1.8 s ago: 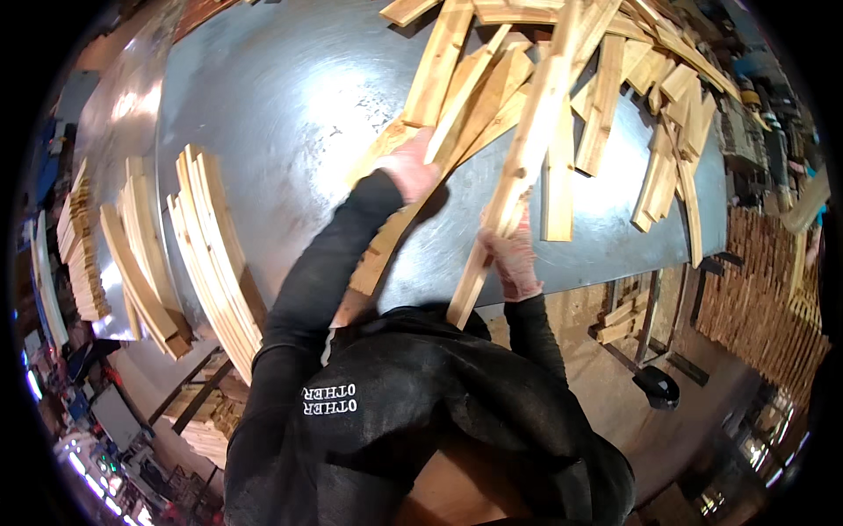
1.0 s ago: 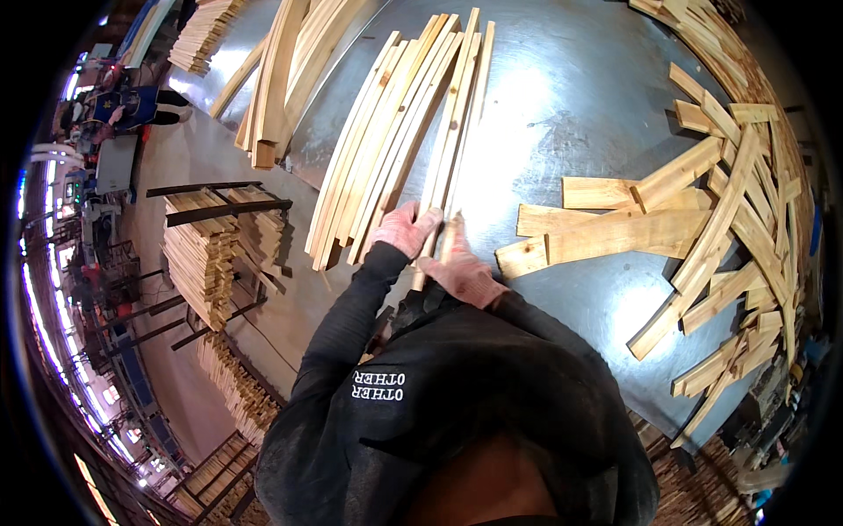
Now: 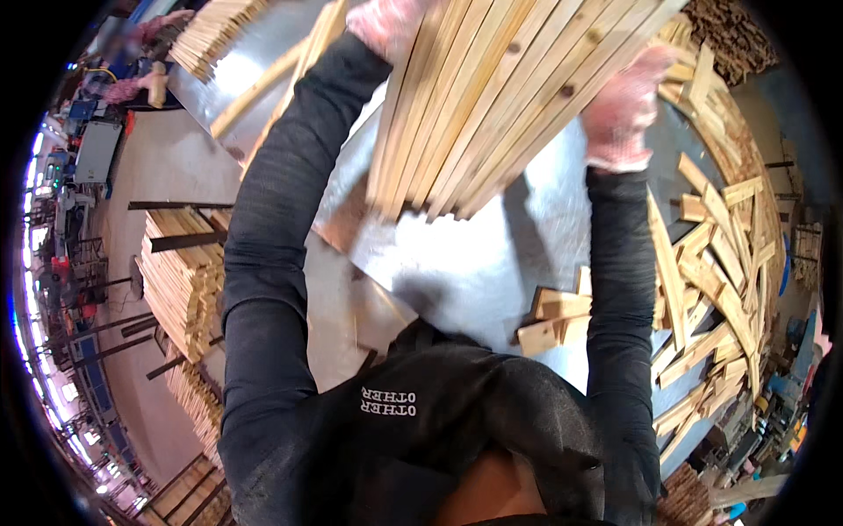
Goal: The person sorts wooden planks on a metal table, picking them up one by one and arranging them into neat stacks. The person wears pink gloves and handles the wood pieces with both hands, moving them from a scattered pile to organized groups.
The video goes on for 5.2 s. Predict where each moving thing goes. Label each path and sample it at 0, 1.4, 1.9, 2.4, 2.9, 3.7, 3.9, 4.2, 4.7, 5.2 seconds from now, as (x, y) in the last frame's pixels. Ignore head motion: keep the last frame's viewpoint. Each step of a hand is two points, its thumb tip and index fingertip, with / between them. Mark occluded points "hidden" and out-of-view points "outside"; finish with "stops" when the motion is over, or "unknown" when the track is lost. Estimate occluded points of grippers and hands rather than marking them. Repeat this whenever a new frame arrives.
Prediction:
bundle of pale wooden planks: (487, 92) (393, 132) stops
golden wooden plank: hidden (593, 243) (591, 260) (595, 287) (579, 267) (590, 266) (592, 275) (600, 263) hidden hidden
light wooden plank: hidden (694, 260) (666, 283) (614, 294) (590, 275) (603, 265) (604, 280) (612, 270) hidden hidden
wide tan wooden plank: hidden (712, 277) (712, 277) (716, 292) (647, 179) (680, 93) stops
pale flat wooden plank: hidden hidden hidden (764, 361) (764, 361) (716, 268) (661, 312) (637, 298) (654, 319) (644, 327)
light wooden plank: hidden hidden hidden hidden hidden (748, 247) (748, 247) (752, 246) (643, 289) (604, 272)
orange-brown wooden plank: hidden hidden hidden hidden hidden (778, 353) (778, 353) (778, 353) (778, 353) (749, 338)
left hand: (464, 24)/outside (532, 242)/(528, 223) (594, 269)/(590, 272) (602, 295)/(598, 285) (578, 280)/(575, 276) (594, 288)/(585, 276) (594, 276)/(588, 268) (599, 275)/(593, 273) (606, 267)/(597, 259) (581, 238)/(569, 233)
right hand: (595, 50)/(607, 36) (605, 250)/(622, 244) (616, 306)/(646, 290) (668, 270)/(684, 250) (655, 255)/(661, 217) (692, 255)/(704, 237) (624, 267)/(629, 246) (715, 202)/(737, 226) (622, 337)/(644, 308) (692, 314)/(708, 315)

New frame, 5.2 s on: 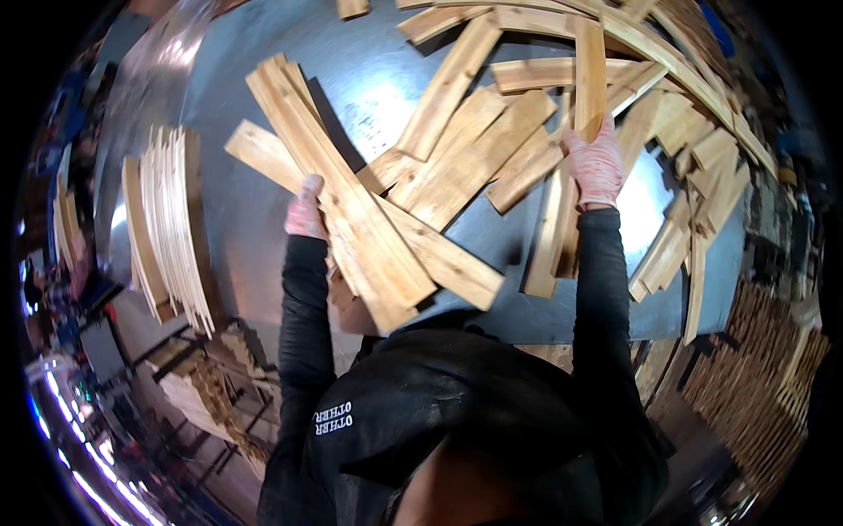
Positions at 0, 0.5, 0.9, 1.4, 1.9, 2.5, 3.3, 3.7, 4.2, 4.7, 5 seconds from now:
pale flat wooden plank: (362, 214) (271, 200) hidden hidden hidden hidden hidden hidden hidden hidden hidden
light wooden plank: (340, 184) (312, 226) hidden hidden hidden hidden hidden hidden hidden hidden hidden
orange-brown wooden plank: (590, 79) (281, 180) (248, 206) (217, 216) (240, 223) (265, 208) (207, 247) (165, 227) hidden hidden hidden
knotty wooden plank: (448, 85) (448, 85) (441, 83) (367, 185) (296, 209) (293, 207) (277, 206) hidden hidden hidden hidden
wide pale wooden plank: (481, 164) (481, 164) (481, 164) (481, 164) (463, 183) (322, 195) (329, 170) hidden hidden hidden hidden
long pale wooden plank: hidden (491, 133) (491, 133) (491, 133) (491, 133) (491, 133) (491, 133) (491, 133) (468, 123) (340, 190) (355, 260)
long tan wooden plank: hidden hidden hidden hidden hidden hidden hidden (220, 188) (247, 187) (374, 244) (352, 271)
left hand: (314, 172)/(325, 170) (316, 207)/(276, 195) (304, 226)/(250, 200) (286, 228)/(244, 208) (301, 238)/(253, 210) (308, 269)/(258, 237) (265, 246)/(266, 241) (243, 263)/(214, 252) (275, 268)/(257, 244) (379, 284)/(364, 246) (334, 261)/(306, 221)
right hand: (566, 129)/(604, 115) (316, 168)/(326, 141) (423, 78)/(468, 48) (353, 208)/(358, 204) (398, 165)/(452, 130) (296, 158)/(317, 141) (270, 239)/(289, 193) (237, 251)/(243, 216) (424, 128)/(461, 91) (326, 201)/(334, 158) (367, 287)/(363, 260)

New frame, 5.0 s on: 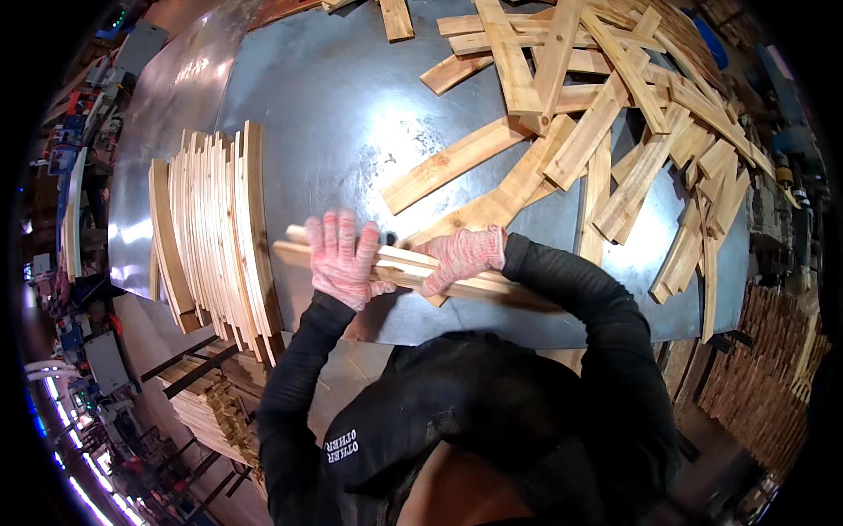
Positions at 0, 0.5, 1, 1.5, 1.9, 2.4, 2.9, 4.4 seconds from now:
long pale wooden plank: (415, 267) (414, 304) (377, 222) (325, 243) (195, 258) (204, 246) stops
long tan wooden plank: (408, 279) (414, 311) (373, 229) (317, 248) (188, 261) hidden hidden hidden
long light wooden plank: hidden (558, 220) (386, 205) (330, 225) (202, 254) (212, 247) stops
smooth tan wooden plank: hidden hidden (592, 83) (450, 76) (445, 97) (400, 216) (198, 276) (368, 161)
pair of wooden planks: (501, 204) (501, 204) (501, 204) (501, 204) (501, 204) (483, 235) (404, 145) (380, 165)
left hand: (388, 270)/(367, 227) (328, 315)/(313, 287) (388, 275)/(364, 265) (344, 303)/(322, 288) (213, 293)/(201, 297) (395, 246)/(404, 233) (241, 306)/(228, 289) (398, 260)/(343, 232)
right hand: (425, 294)/(414, 271) (529, 206)/(534, 207) (366, 191)/(404, 172) (520, 95)/(514, 53) (500, 133)/(508, 110) (500, 251)/(474, 196) (411, 175)/(411, 158) (371, 165)/(393, 146)

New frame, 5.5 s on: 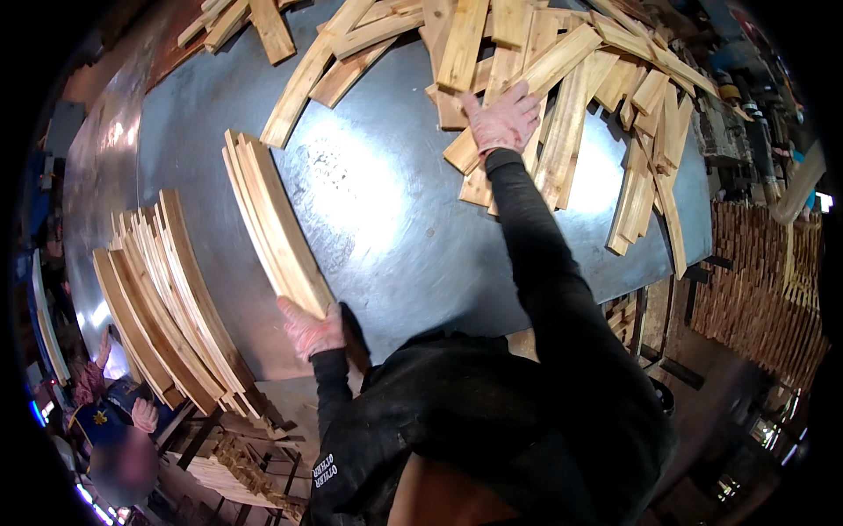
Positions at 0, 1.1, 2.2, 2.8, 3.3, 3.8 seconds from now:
smooth tan wooden plank: (270, 237) (262, 268) stops
pair of wooden planks: (282, 234) (272, 263) stops
pale flat wooden plank: (310, 68) (310, 68) (381, 120) (365, 221) (317, 217) (302, 260)
small bunch of wooden planks: hidden hidden outside (470, 38) (354, 183) (332, 212)
left hand: (335, 310)/(277, 302) (328, 348)/(275, 337) (408, 147)/(371, 137) (383, 247)/(367, 235) (345, 234)/(324, 237) (340, 278)/(318, 280)
right hand: (465, 99)/(531, 88) outside (407, 15)/outside (467, 76)/(484, 46) (363, 239)/(355, 230) (345, 271)/(363, 255)

